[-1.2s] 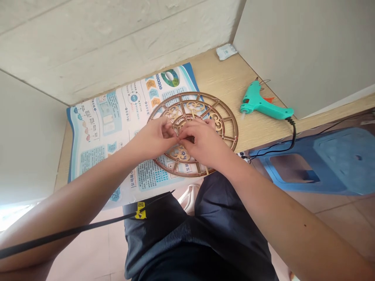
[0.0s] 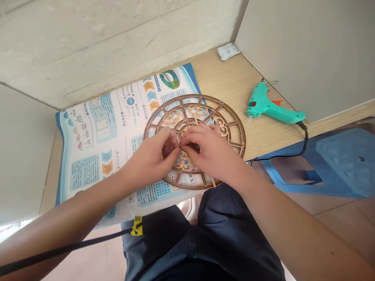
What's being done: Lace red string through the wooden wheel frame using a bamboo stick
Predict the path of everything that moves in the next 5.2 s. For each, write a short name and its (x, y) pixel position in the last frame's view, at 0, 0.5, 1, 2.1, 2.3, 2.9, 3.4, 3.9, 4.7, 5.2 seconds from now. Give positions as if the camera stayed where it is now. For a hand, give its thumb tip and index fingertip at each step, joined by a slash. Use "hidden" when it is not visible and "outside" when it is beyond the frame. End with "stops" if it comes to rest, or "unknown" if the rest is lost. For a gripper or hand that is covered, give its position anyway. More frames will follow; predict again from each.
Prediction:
bamboo stick: (204, 148) (204, 148) (204, 148) (204, 148) (204, 148) (204, 148) (204, 148) (203, 149) (225, 141) (215, 129)
left hand: (176, 150)/(174, 149) (177, 146)/(180, 149) (176, 145)/(178, 149) (174, 148)/(175, 152) (174, 147)/(174, 151) (175, 147)/(176, 152) (173, 147)/(174, 152) (173, 145)/(175, 150) (174, 143)/(177, 147) (171, 143)/(176, 149)
right hand: (185, 146)/(182, 152) (187, 143)/(182, 152) (186, 142)/(181, 151) (234, 138)/(228, 139) (203, 148)/(213, 155) (207, 128)/(216, 140) (228, 140)/(212, 137) (215, 133)/(197, 138) (201, 144)/(194, 140) (197, 134)/(192, 133)

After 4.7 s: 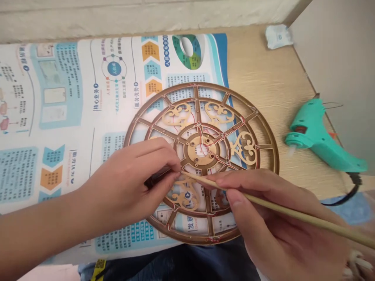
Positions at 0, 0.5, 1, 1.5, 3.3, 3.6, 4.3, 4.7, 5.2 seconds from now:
bamboo stick: (281, 209) (259, 170) (259, 142) (258, 145) (238, 220) (241, 221) (251, 185) (255, 169) (263, 185)
left hand: (173, 167)/(178, 173) (169, 165)/(175, 176) (172, 165)/(177, 176) (169, 166)/(175, 176) (170, 165)/(174, 174) (171, 165)/(174, 173) (186, 176)/(177, 170) (170, 165)/(171, 178) (170, 166)/(175, 178)
right hand: (224, 189)/(218, 186) (219, 166)/(213, 165) (209, 149)/(207, 174) (209, 155)/(224, 183) (203, 190)/(198, 220) (203, 188)/(207, 218) unknown

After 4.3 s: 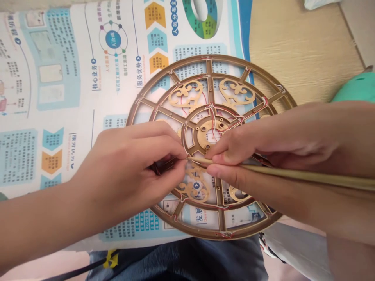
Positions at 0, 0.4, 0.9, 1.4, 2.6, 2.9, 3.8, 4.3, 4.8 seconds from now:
bamboo stick: (281, 176) (289, 156) (302, 176) (297, 204) (314, 211) (313, 210) hidden (318, 191) (327, 201)
left hand: (196, 165)/(185, 158) (178, 151)/(179, 166) (178, 151)/(184, 166) (177, 151)/(181, 164) (180, 154)/(187, 164) (182, 153)/(189, 159) (179, 155)/(188, 167) (177, 155)/(180, 173) (179, 155)/(186, 164)

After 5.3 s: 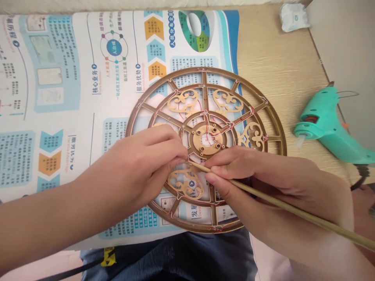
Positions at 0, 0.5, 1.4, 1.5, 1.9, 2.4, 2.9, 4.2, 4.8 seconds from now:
bamboo stick: (284, 206) (285, 203) (304, 218) (359, 249) (289, 205) (292, 191) (305, 176) (316, 175) (345, 168)
right hand: (209, 173)/(218, 186) (209, 172)/(221, 189) (206, 173)/(214, 184) (205, 175)/(214, 184) (193, 194)/(215, 187) (202, 177)/(203, 176) (205, 159)/(199, 171) (206, 158)/(203, 172) (205, 156)/(205, 173)

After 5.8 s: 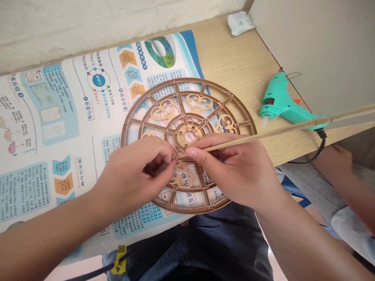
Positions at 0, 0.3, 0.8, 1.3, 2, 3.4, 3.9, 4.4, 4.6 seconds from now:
bamboo stick: (264, 135) (263, 140) (269, 149) (261, 140) (253, 140) (239, 179) (247, 180) stops
thin red string: (177, 156) (178, 157) (177, 157) (176, 157) (176, 155) (174, 149) stops
left hand: (166, 157)/(165, 166) (168, 158)/(160, 167) (165, 155)/(143, 163) (163, 156)/(143, 166) (166, 156)/(152, 164) (164, 155)/(170, 153) (169, 153)/(173, 158) (168, 152)/(174, 156) (167, 153)/(173, 155)
right hand: (182, 149)/(186, 164) (183, 150)/(185, 163) (184, 156)/(188, 166) (187, 150)/(194, 164) (187, 149)/(189, 160) (183, 145)/(185, 148) (183, 145)/(188, 144) stops

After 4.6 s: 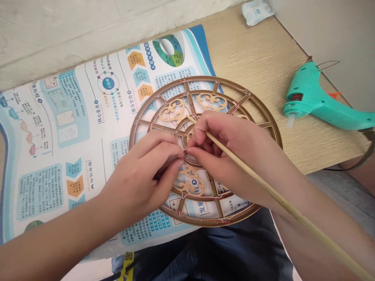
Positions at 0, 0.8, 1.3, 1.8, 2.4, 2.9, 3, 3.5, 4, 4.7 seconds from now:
bamboo stick: (272, 193) (276, 193) (277, 193) (281, 193) (219, 209) (216, 208) (217, 208) (223, 209) (207, 212) (221, 217)
thin red string: (185, 152) (185, 152) (185, 152) (187, 150) (186, 159) (188, 156) (188, 156) (187, 158) (186, 159) (186, 162)
left hand: (176, 158)/(182, 160) (172, 157)/(184, 165) (172, 159)/(185, 167) (171, 158)/(184, 162) (173, 156)/(177, 169) (176, 158)/(183, 165) (176, 158)/(179, 167) (172, 155)/(157, 171) (173, 155)/(155, 170) (175, 158)/(160, 170)
right hand: (193, 149)/(199, 149) (193, 149)/(198, 150) (195, 150)/(199, 149) (197, 152)/(202, 149) (199, 166)/(199, 171) (197, 167)/(202, 169) (197, 167)/(204, 169) (195, 166)/(202, 164) (195, 166)/(197, 168) (198, 166)/(205, 177)

